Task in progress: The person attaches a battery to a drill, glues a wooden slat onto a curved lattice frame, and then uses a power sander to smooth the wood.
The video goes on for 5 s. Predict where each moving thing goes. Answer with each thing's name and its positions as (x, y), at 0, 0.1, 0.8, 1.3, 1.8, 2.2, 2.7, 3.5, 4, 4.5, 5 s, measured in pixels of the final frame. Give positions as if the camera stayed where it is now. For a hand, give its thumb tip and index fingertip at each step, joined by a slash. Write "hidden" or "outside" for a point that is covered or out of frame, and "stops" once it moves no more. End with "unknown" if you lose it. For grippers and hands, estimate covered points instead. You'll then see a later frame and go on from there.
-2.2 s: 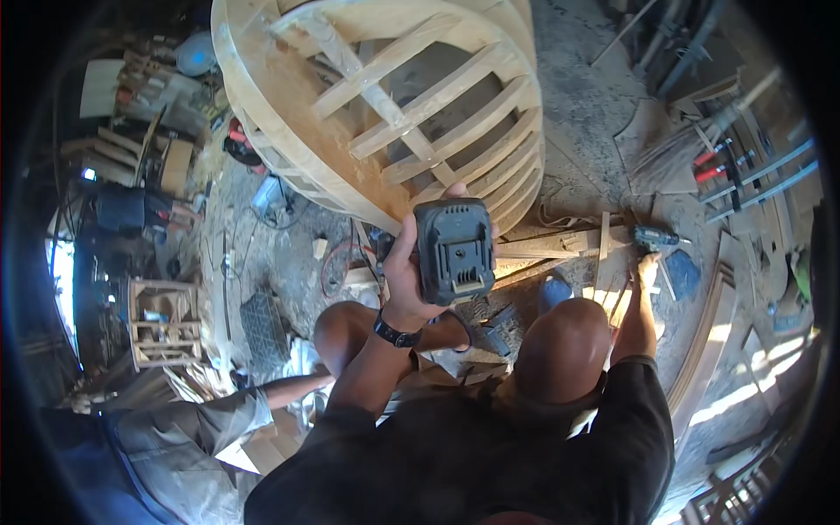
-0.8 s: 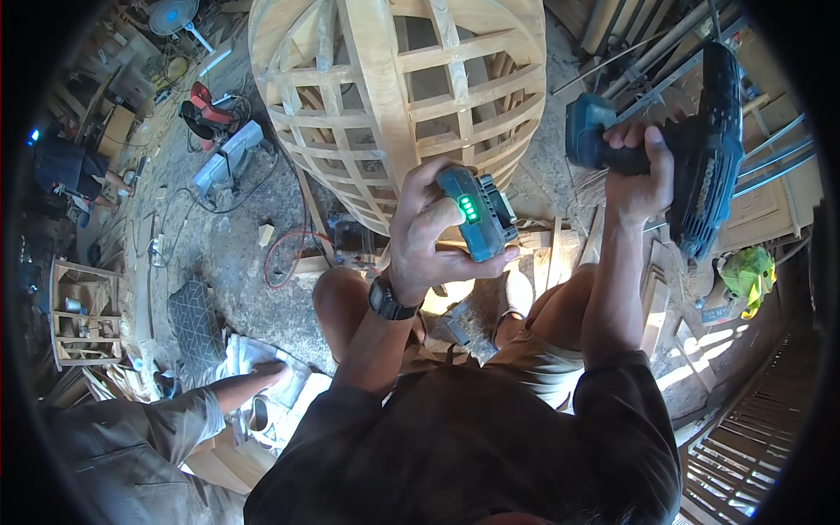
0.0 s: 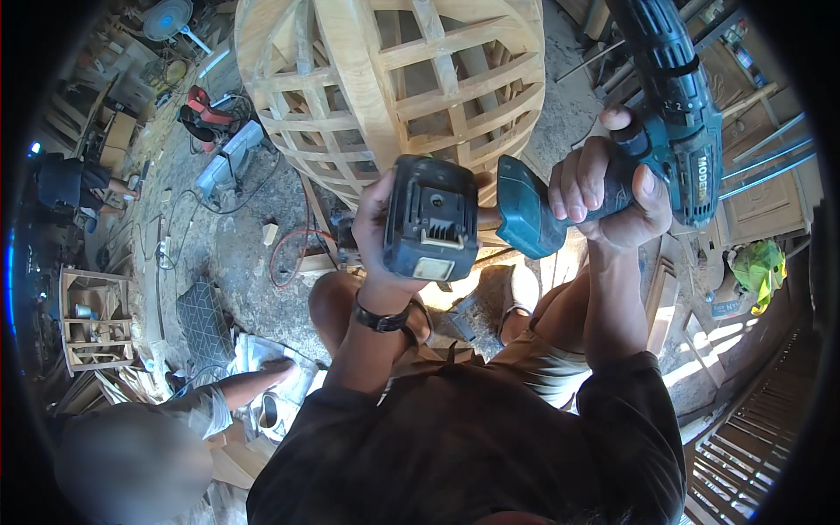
teal cordless drill: (676, 131) (672, 136) (660, 144) (645, 135) (618, 139) (609, 160) (610, 144) (618, 151) (569, 165) (493, 223) (475, 223)
black drill battery pack: (432, 219) (435, 227) (452, 230) (475, 237) (475, 240) (467, 249) (472, 263) (503, 242) (494, 288) hidden hidden
left hand: (375, 173)/(435, 152) (388, 173)/(445, 153) (395, 171)/(479, 180) (429, 172)/(513, 200) (430, 173)/(511, 192) (425, 173)/(502, 199) (391, 187)/(456, 124) (348, 183)/(375, 160) (403, 162)/(427, 125) (364, 188)/(407, 145) (473, 231)/(468, 162)
right hand: (658, 176)/(601, 98) (656, 174)/(601, 100) (632, 181)/(578, 113) (622, 171)/(562, 117) (586, 176)/(535, 134) (566, 203)/(520, 151) (565, 189)/(518, 135) (574, 179)/(566, 149) (538, 216)/(506, 173) (463, 251)/(463, 204) (472, 243)/(472, 212)

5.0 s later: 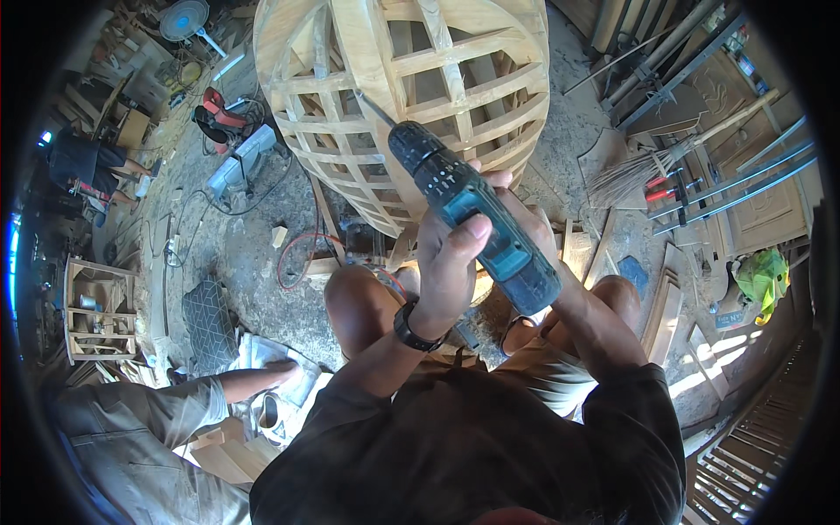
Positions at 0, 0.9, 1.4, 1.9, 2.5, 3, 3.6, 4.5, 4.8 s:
teal cordless drill: (479, 220) (629, 124) (598, 130) (593, 139) (584, 139) (605, 157) (555, 293) (450, 329) (449, 329)
black drill battery pack: hidden (500, 229) (489, 235) (483, 240) (482, 244) (504, 265) (506, 325) (483, 324) (480, 323)
left hand: (476, 223)/(473, 161) (440, 189)/(440, 156) (460, 196)/(471, 166) (442, 193)/(468, 170) (446, 194)/(465, 170) (477, 220)/(484, 191) (487, 262)/(507, 273) (457, 278)/(455, 284) (456, 280)/(453, 286)
right hand: (476, 241)/(477, 212) (657, 162)/(564, 124) (620, 181)/(550, 123) (591, 185)/(542, 138) (562, 175)/(536, 125) (601, 176)/(555, 151) (525, 305)/(527, 299) (448, 337)/(457, 306) (444, 338)/(455, 308)

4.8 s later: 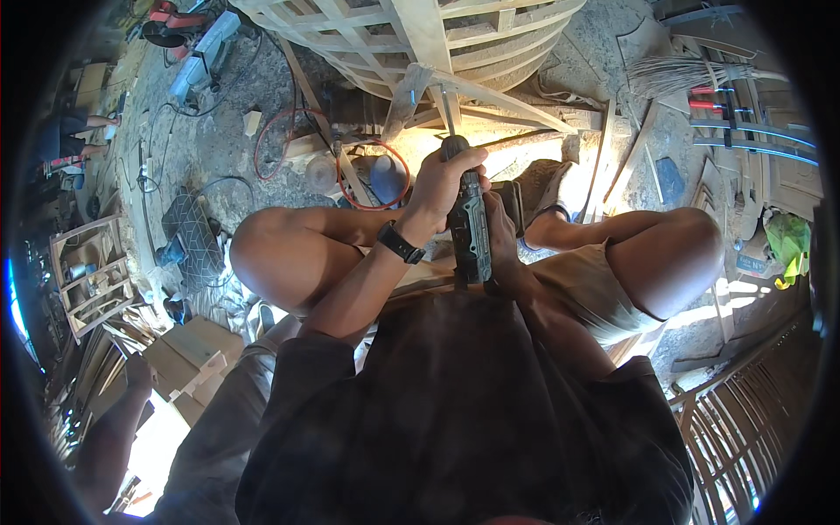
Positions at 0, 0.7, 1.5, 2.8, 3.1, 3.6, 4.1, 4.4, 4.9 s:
teal cordless drill: (470, 217) (466, 217) (460, 221) (453, 224) (450, 226) (449, 226) (452, 228) (456, 229) (469, 231)
black drill battery pack: (509, 210) (504, 209) hidden hidden hidden hidden hidden (480, 223) (502, 232)
left hand: (482, 152)/(476, 160) (481, 153)/(479, 160) (484, 163)/(473, 161) (480, 162)/(466, 150) (479, 164)/(462, 151) (478, 165)/(462, 155) (475, 164)/(468, 160) (463, 147)/(466, 152) (438, 96)/(437, 94)
right hand: (462, 228)/(476, 188) (460, 228)/(474, 187) (467, 199)/(447, 203) (472, 205)/(446, 210) (462, 209)/(439, 217) (463, 210)/(441, 217) (459, 220)/(445, 217) (445, 241)/(456, 211) (462, 253)/(482, 211)

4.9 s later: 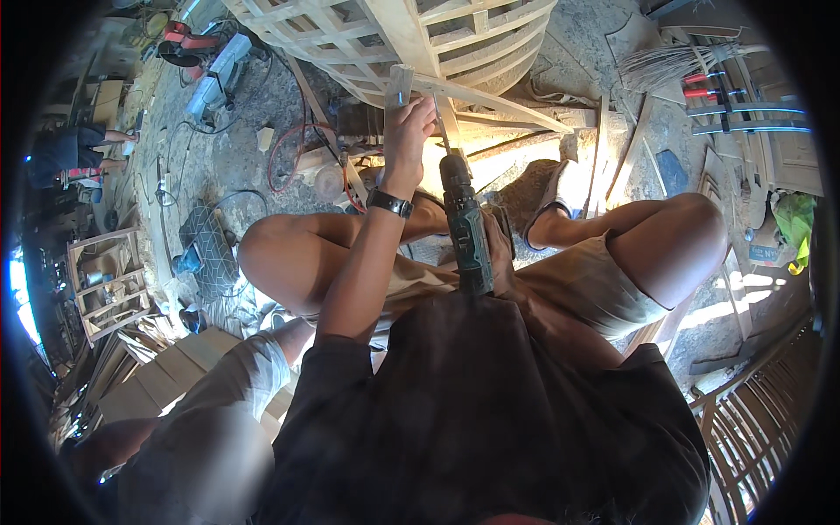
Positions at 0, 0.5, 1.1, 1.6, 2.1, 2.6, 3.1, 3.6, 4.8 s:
teal cordless drill: (466, 226) (479, 227) (474, 227) (470, 223) (468, 219) (468, 220) (464, 219) (492, 217) (471, 184)
black drill battery pack: (499, 226) (507, 231) (508, 225) (503, 220) (498, 215) (502, 216) (504, 217) hidden (531, 216)
left hand: (428, 99)/(429, 99) (440, 90)/(432, 89) (430, 103)/(433, 104) (428, 101)/(430, 100) (428, 97)/(428, 96) (427, 97)/(425, 96) (425, 95)/(424, 94) (414, 101)/(421, 101) (399, 99)/(394, 101)
right hand: (460, 249)/(477, 206) (472, 243)/(486, 219) (469, 250)/(486, 207) (462, 250)/(479, 202) (461, 247)/(486, 190) (463, 244)/(483, 190) (462, 245)/(475, 197) (484, 232)/(500, 193) (475, 208)/(485, 176)

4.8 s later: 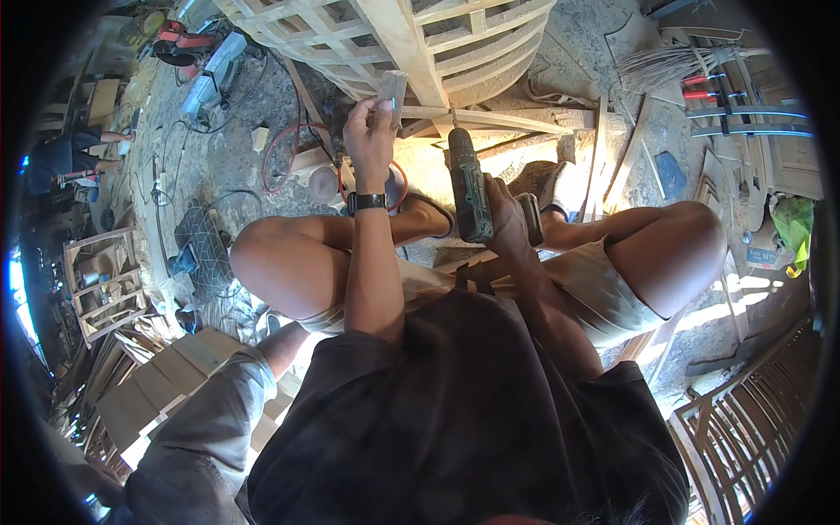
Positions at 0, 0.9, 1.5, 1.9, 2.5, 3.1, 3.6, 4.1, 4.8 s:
teal cordless drill: (469, 186) (478, 184) (505, 177) (509, 174) (515, 171) (517, 176) (497, 176) (474, 173) (464, 174)
black drill battery pack: (529, 219) (529, 222) hidden hidden hidden (507, 248) (493, 261) hidden hidden
short thick wooden stick: (391, 100) (390, 99) (390, 110) (390, 110) (393, 107) (399, 88) (399, 88) (368, 89) (380, 83)
left hand: (395, 100)/(391, 102) (383, 116)/(369, 99) (378, 100)/(385, 67) (392, 71)/(381, 82) (408, 80)/(383, 88) (400, 28)/outside (408, 76)/(374, 66) (410, 90)/(385, 88) (415, 95)/(399, 94)
right hand: (472, 211)/(482, 179) (474, 208)/(484, 178) (491, 196)/(502, 182) (494, 193)/(502, 180) (496, 192)/(509, 180) (492, 196)/(506, 185) (484, 203)/(504, 185) (466, 200)/(484, 187) (474, 95)/(469, 97)

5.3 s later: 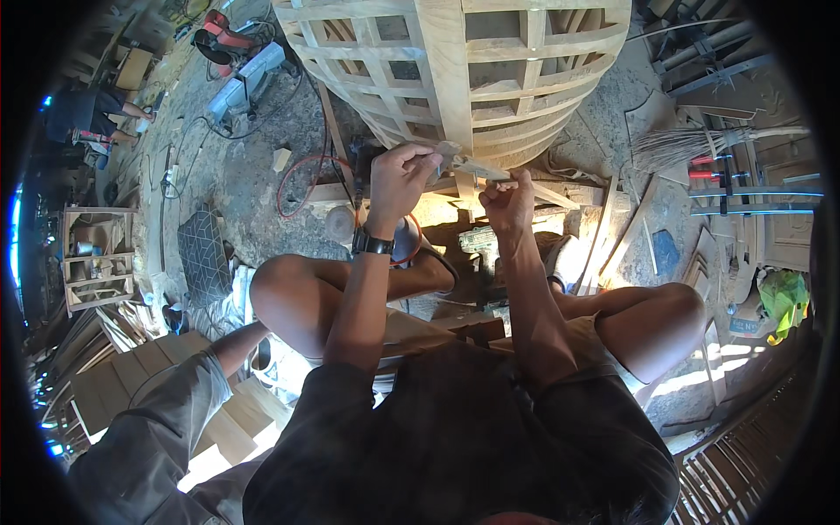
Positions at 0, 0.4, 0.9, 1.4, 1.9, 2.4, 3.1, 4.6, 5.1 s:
teal cordless drill: (478, 241) (478, 241) (478, 241) (478, 241) (478, 241) (478, 241) (488, 234) (505, 270) (476, 286)
short thick wooden stick: (441, 157) (452, 148) (466, 154) (470, 152) (475, 157) (460, 154) (453, 151) (456, 155) (457, 157)
long thin wooden slat: (505, 177) (513, 182) (513, 184) (509, 188) (515, 202) stops
left hand: (437, 155)/(433, 151) (446, 148)/(436, 144) (462, 152)/(432, 155) (464, 155)/(439, 150) (474, 154)/(451, 142) (455, 151)/(440, 149) (448, 158)/(441, 156) (454, 151)/(447, 149) (455, 152)/(448, 146)
right hand: (513, 168)/(506, 174) (509, 171)/(501, 177) (507, 173)/(497, 179) (499, 176)/(489, 184) (467, 180)/(455, 191) (477, 149)/(481, 138) (495, 236)/(511, 226) (488, 277)/(506, 264) (466, 299)/(482, 273)

